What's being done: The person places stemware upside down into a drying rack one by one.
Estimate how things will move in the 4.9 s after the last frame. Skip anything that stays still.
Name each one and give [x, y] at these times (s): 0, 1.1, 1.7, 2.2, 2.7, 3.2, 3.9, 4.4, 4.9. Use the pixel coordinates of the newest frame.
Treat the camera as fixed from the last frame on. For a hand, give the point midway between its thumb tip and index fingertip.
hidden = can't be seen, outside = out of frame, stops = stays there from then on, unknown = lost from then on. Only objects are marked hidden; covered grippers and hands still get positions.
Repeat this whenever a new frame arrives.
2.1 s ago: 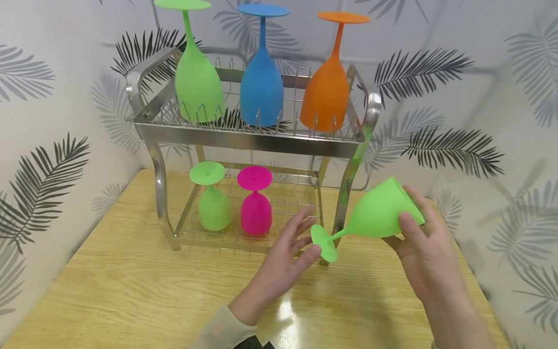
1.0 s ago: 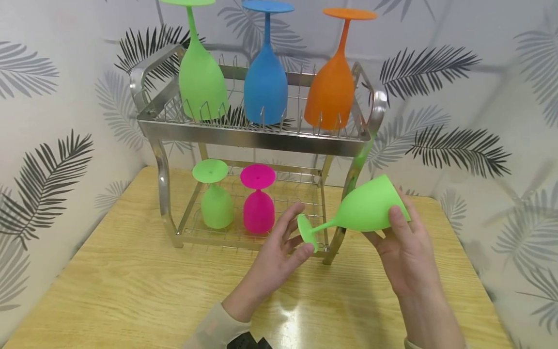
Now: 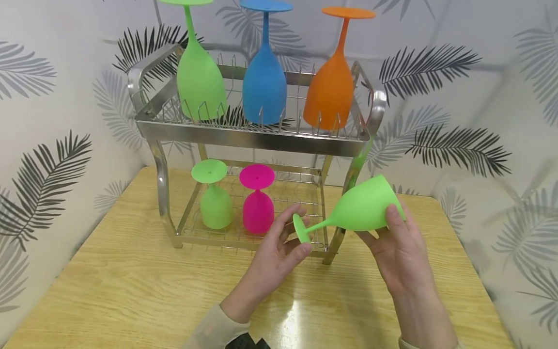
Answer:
green plastic wine glass: [353, 210] [346, 211] [336, 212] [331, 216] [330, 218] [324, 219] [316, 217] [312, 215] [307, 214]
left hand: [307, 220] [300, 219] [290, 218] [287, 218] [285, 219] [282, 219] [277, 219] [271, 219] [265, 216]
right hand: [375, 193] [380, 193] [379, 197] [360, 204] [338, 216] [316, 223] [302, 224] [299, 218] [297, 217]

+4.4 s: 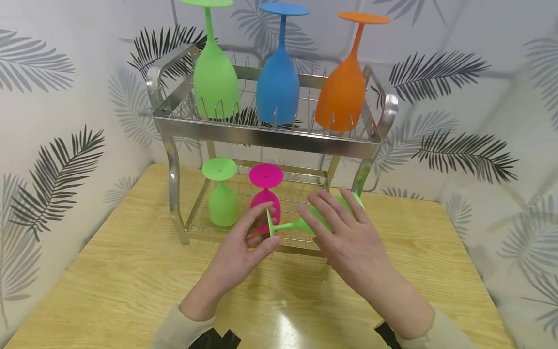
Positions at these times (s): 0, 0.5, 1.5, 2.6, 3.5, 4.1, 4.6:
green plastic wine glass: [320, 215] [315, 214] [301, 215] [306, 210] stops
left hand: [280, 217] [273, 215] [253, 203] [223, 197] [197, 197] stops
right hand: [308, 217] [305, 217] [298, 212] [302, 207] [306, 198] stops

